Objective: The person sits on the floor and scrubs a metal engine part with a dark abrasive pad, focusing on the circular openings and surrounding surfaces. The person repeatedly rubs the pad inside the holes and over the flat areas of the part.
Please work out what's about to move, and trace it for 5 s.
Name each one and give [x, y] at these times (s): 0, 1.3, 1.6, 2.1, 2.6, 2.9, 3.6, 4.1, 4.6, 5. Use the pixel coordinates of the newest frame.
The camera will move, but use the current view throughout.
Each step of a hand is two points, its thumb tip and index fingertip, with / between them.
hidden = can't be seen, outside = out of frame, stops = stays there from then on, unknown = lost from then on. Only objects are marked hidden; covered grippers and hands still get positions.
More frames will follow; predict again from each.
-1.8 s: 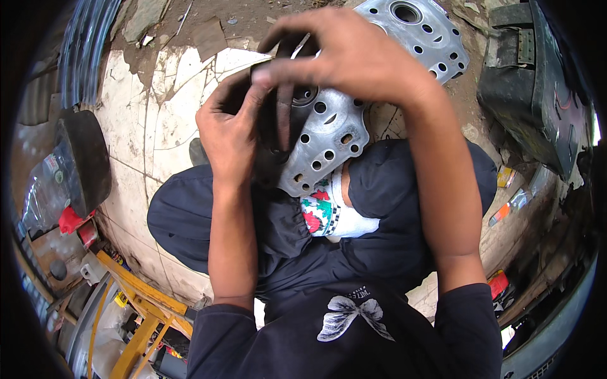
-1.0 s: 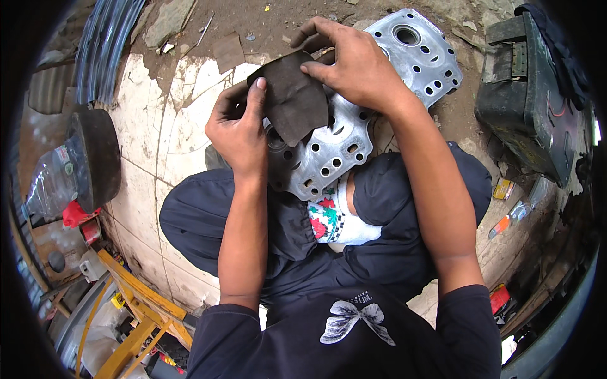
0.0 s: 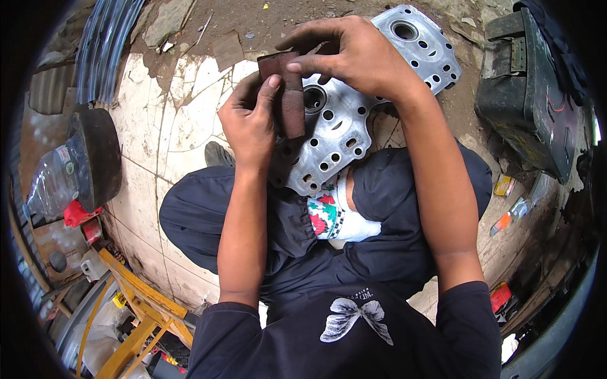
dark brown abrasive pad: [285, 92] [310, 100] [303, 105] [312, 100] [307, 102] [308, 102] [318, 75] [315, 78] [322, 61] [321, 67]
left hand: [275, 76]/[273, 71] [315, 109]/[301, 88] [312, 118]/[304, 99] [316, 116]/[305, 97] [307, 114]/[299, 99] [309, 115]/[303, 100] [307, 89]/[296, 79] [314, 89]/[306, 85] [298, 81]/[294, 83] [303, 84]/[289, 85]
right hand: [292, 67]/[287, 46] [340, 117]/[329, 89] [337, 125]/[330, 101] [349, 120]/[336, 97] [344, 121]/[322, 96] [344, 123]/[327, 96] [346, 87]/[343, 63] [328, 87]/[337, 78] [319, 74]/[337, 41] [316, 83]/[323, 52]

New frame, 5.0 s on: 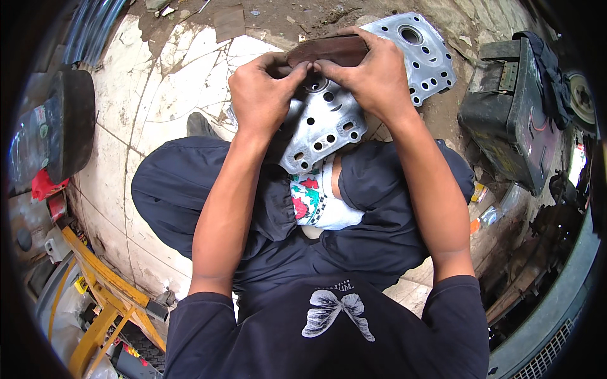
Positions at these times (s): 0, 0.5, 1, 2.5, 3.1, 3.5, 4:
dark brown abrasive pad: [326, 51] [325, 52] [335, 43] [368, 51] [358, 79] [345, 70] [349, 71]
left hand: [305, 65]/[289, 64] [300, 58]/[290, 57] [299, 55]/[298, 48] [313, 64]/[312, 52] [303, 61]/[295, 54] stops
right hand: [320, 65]/[332, 38] [320, 59]/[327, 42] [337, 37]/[346, 20] [321, 63]/[322, 54] [345, 106]/[345, 91] [343, 100]/[350, 87] [335, 99]/[344, 97]

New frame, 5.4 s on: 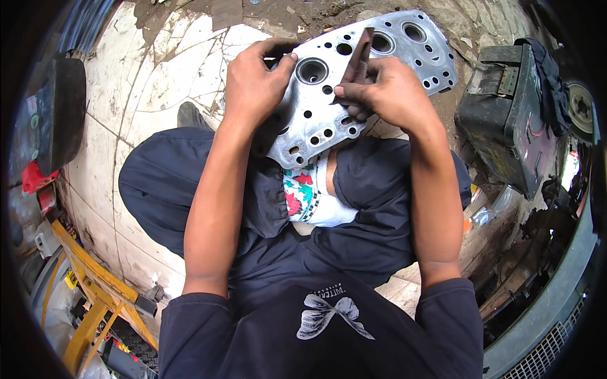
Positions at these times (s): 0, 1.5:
dark brown abrasive pad: [358, 64] [439, 17]
left hand: [295, 55]/[285, 46] [340, 98]/[298, 44]
right hand: [338, 90]/[347, 94] [402, 11]/[400, 15]

